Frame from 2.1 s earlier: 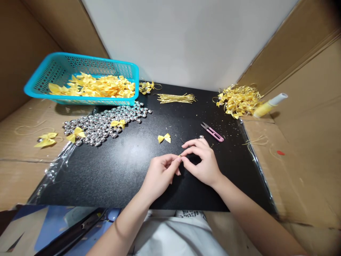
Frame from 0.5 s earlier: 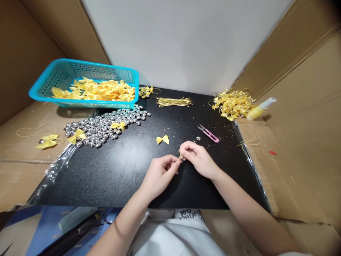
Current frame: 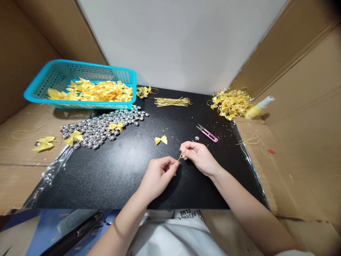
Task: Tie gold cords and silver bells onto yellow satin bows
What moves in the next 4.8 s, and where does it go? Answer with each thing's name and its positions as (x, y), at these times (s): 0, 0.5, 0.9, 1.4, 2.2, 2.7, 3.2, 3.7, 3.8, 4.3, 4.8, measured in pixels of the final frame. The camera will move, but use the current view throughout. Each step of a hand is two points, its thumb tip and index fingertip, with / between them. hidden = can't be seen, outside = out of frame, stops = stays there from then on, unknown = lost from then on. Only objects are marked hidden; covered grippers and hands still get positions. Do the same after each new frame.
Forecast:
gold cord: (180, 157) (182, 160) (183, 159) (185, 154) (184, 147) (182, 148) (182, 150) stops
left hand: (179, 164)/(179, 171) (180, 167)/(182, 167) (184, 163)/(183, 165) (185, 154)/(185, 161) (184, 149)/(183, 155) (183, 150)/(183, 157) (184, 154)/(185, 157) stops
right hand: (180, 150)/(183, 153) (180, 151)/(183, 154) (180, 153)/(182, 156) (186, 148)/(187, 152) (186, 149)/(184, 147) (184, 148)/(181, 150) (185, 149)/(181, 152) (182, 155)/(180, 147) (184, 152)/(180, 152) (185, 148)/(182, 150) (180, 157)/(181, 148)

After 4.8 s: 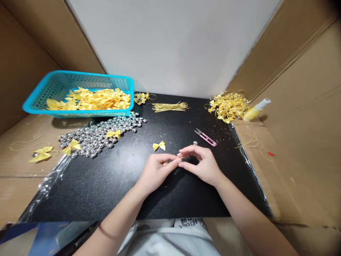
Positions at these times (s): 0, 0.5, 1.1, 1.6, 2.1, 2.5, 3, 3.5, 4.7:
pink thread snips: (206, 137) (206, 137) (206, 137) (206, 137) (206, 137) (206, 137) (207, 137) (207, 134) (184, 152)
left hand: (181, 161)/(182, 165) (182, 164)/(182, 167) (180, 163)/(182, 165) (179, 161)/(180, 165) (179, 161)/(180, 166) (178, 160)/(177, 167) (177, 157)/(177, 161) (176, 156)/(176, 160) (173, 153)/(176, 157)
right hand: (179, 164)/(179, 154) (181, 162)/(179, 159) (182, 162)/(183, 161) (183, 160)/(188, 161) (182, 159)/(184, 159) (186, 154)/(187, 152) (204, 138)/(206, 137) (205, 135)/(206, 136) (186, 157)/(182, 156)

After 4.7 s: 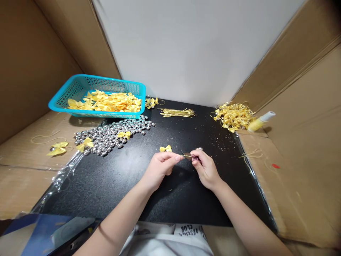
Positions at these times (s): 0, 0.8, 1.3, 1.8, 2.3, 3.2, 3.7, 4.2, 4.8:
gold cord: (183, 157) (184, 157) (184, 156) (183, 156) (183, 157) (183, 157) (183, 156) (180, 153) (162, 139)
pink thread snips: (192, 156) (192, 156) (209, 140) (202, 147) (197, 157) (196, 157) (217, 141) (218, 143) (224, 149)
left hand: (181, 156)/(183, 161) (182, 157)/(183, 162) (182, 157)/(183, 161) (182, 156)/(181, 160) (182, 157)/(181, 162) (183, 158)/(182, 163) (182, 158)/(181, 162) (179, 155)/(179, 158) (162, 143)/(163, 148)
right hand: (194, 161)/(189, 160) (194, 161)/(189, 160) (207, 143)/(206, 139) (202, 148)/(200, 146) (195, 159)/(194, 155) (195, 159)/(193, 157) (215, 139)/(215, 140) (215, 141)/(217, 141) (209, 183)/(211, 171)

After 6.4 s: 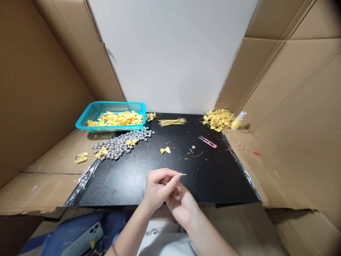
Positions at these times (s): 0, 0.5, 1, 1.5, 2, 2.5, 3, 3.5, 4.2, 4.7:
gold cord: (183, 174) (189, 190) (187, 196) (187, 174) (193, 185) (181, 198) (182, 185) (180, 172) (200, 136) (198, 140)
left hand: (178, 176)/(182, 178) (185, 190)/(188, 195) (186, 194)/(186, 199) (183, 176)/(185, 178) (188, 187)/(191, 188) (174, 191)/(180, 202) (182, 174)/(184, 180) (183, 160)/(183, 166) (164, 149)/(162, 146) (169, 152)/(166, 149)

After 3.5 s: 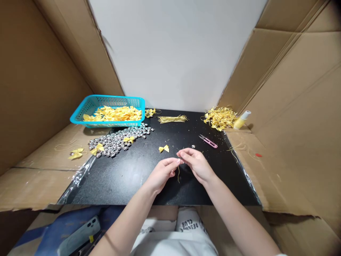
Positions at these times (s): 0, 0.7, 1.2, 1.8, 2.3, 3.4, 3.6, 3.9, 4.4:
gold cord: (178, 173) (200, 136) (198, 140) (199, 146) (197, 145) (185, 154) stops
yellow satin bow: (164, 149) (164, 149) (167, 148) (174, 139) (175, 136) (184, 142) stops
left hand: (182, 161)/(182, 167) (162, 147)/(161, 144) (167, 150)/(164, 147) (177, 142)/(173, 140) (178, 137)/(174, 139) (185, 148)/(177, 147) stops
right hand: (181, 152)/(180, 153) (201, 129)/(200, 132) (197, 136)/(196, 139) (203, 137)/(201, 141) (205, 136)/(203, 139) (184, 147)/(187, 154) stops

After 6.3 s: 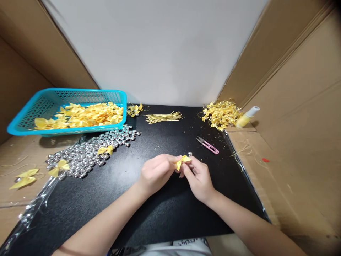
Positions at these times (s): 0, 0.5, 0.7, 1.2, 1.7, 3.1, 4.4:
gold cord: (180, 166) (181, 168) (180, 172) (179, 173) (181, 171) (184, 169) (194, 158)
yellow satin bow: (182, 161) (178, 155) (180, 163) (179, 165) (183, 166) (183, 162) (187, 182)
left hand: (175, 165)/(176, 174) (174, 158)/(172, 162) (178, 162)/(175, 170) (181, 165)/(177, 170) (178, 162)/(175, 170) (183, 164)/(184, 161) (185, 182)/(187, 182)
right hand: (182, 165)/(179, 169) (190, 158)/(189, 158) (185, 160)/(183, 161) (181, 163)/(181, 165) (192, 152)/(191, 152) (184, 158)/(184, 159) (201, 142)/(202, 143)

